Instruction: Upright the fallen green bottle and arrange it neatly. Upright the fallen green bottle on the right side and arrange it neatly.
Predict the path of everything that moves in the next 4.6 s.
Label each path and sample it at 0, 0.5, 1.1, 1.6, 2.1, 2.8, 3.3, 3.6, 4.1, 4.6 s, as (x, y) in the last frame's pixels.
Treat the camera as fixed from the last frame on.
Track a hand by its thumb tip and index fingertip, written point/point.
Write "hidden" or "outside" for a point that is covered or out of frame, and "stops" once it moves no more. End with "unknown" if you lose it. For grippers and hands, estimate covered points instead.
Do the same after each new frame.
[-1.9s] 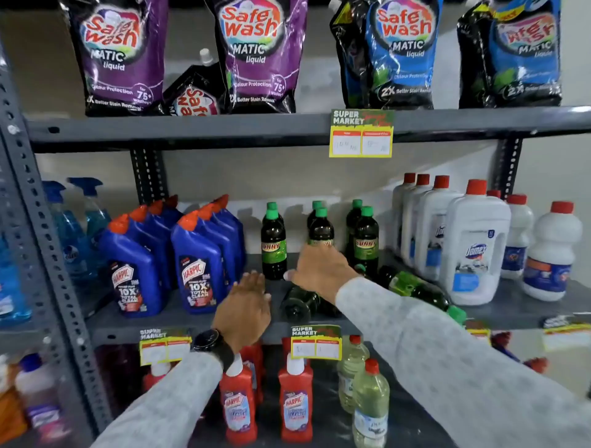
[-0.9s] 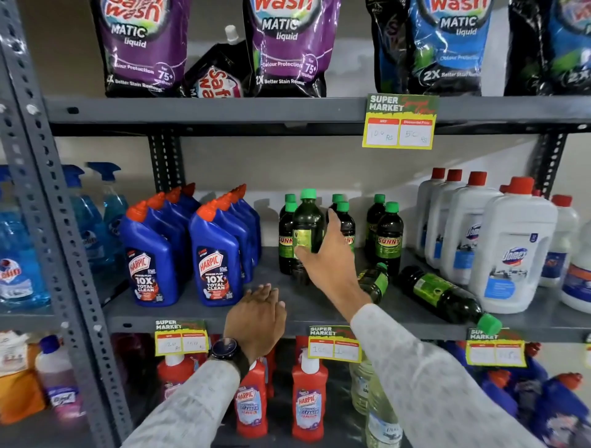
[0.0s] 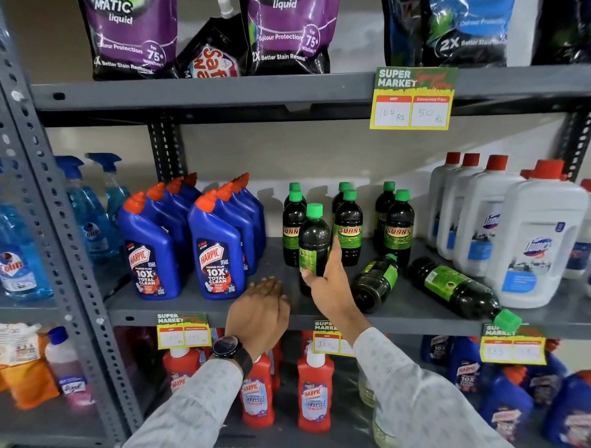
dark Sunny bottle with green cap: (374, 284) (374, 284) (374, 284) (374, 284) (374, 284) (374, 284) (380, 284) (387, 237) (377, 257) (380, 255)
right hand: (303, 274)/(332, 233) (300, 277)/(323, 237) (295, 278)/(321, 244) (297, 276)/(320, 241) (298, 279)/(319, 245) (368, 237)/(381, 243) (366, 262)/(379, 264) (368, 235)/(399, 218) (353, 261)/(387, 235) (350, 274)/(372, 248)

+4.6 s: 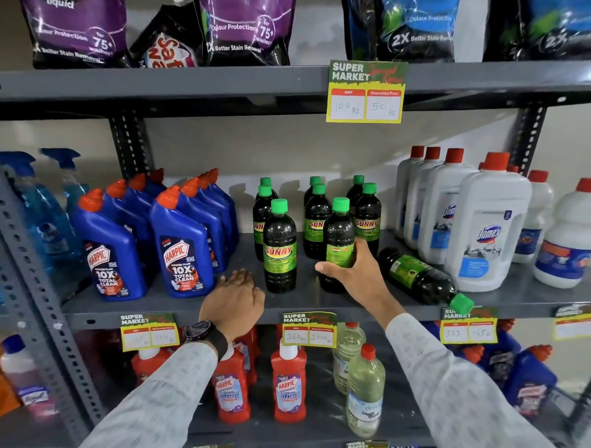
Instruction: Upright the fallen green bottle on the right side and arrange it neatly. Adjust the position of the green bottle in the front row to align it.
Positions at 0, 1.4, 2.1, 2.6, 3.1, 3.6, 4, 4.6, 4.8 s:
dark Sunny bottle with green cap: (421, 279) (421, 279) (409, 254) (389, 235) (380, 245) (381, 245) (385, 244) (390, 243) (391, 243)
left hand: (256, 288)/(249, 274) (255, 291)/(251, 276) (248, 277)/(242, 268) (249, 291)/(247, 277) (256, 288)/(249, 273) stops
right hand: (317, 266)/(339, 240) (344, 262)/(368, 231) (433, 265)/(448, 258) (382, 198)/(397, 198) (373, 208)/(392, 213) (368, 273)/(389, 248) (375, 273)/(387, 244) (369, 270)/(401, 248) (367, 269)/(404, 246)

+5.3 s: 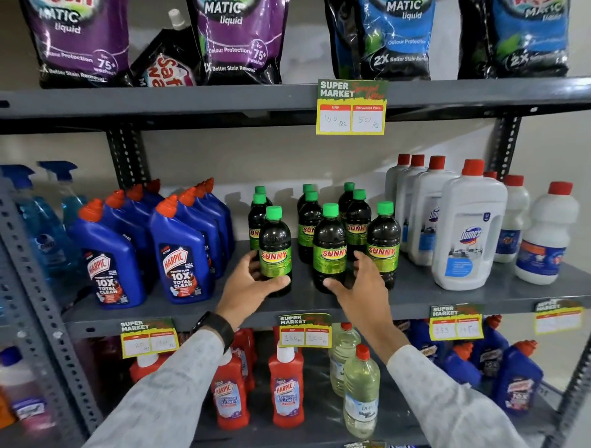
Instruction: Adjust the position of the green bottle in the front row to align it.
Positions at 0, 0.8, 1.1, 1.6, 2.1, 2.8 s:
dark Sunny bottle with green cap: (275, 252) (256, 255) (258, 253) (267, 256) stops
dark Sunny bottle with green cap: (330, 249) (316, 252) (317, 251) (326, 253) stops
left hand: (288, 281)/(262, 253) (275, 286)/(256, 256) (277, 282)/(254, 251) (274, 301)/(252, 298) (265, 301)/(244, 299) (264, 298)/(243, 289)
right hand: (326, 280)/(355, 251) (314, 280)/(337, 251) (317, 280)/(343, 247) (375, 275)/(408, 253) (369, 277)/(393, 254) (367, 278)/(393, 249)

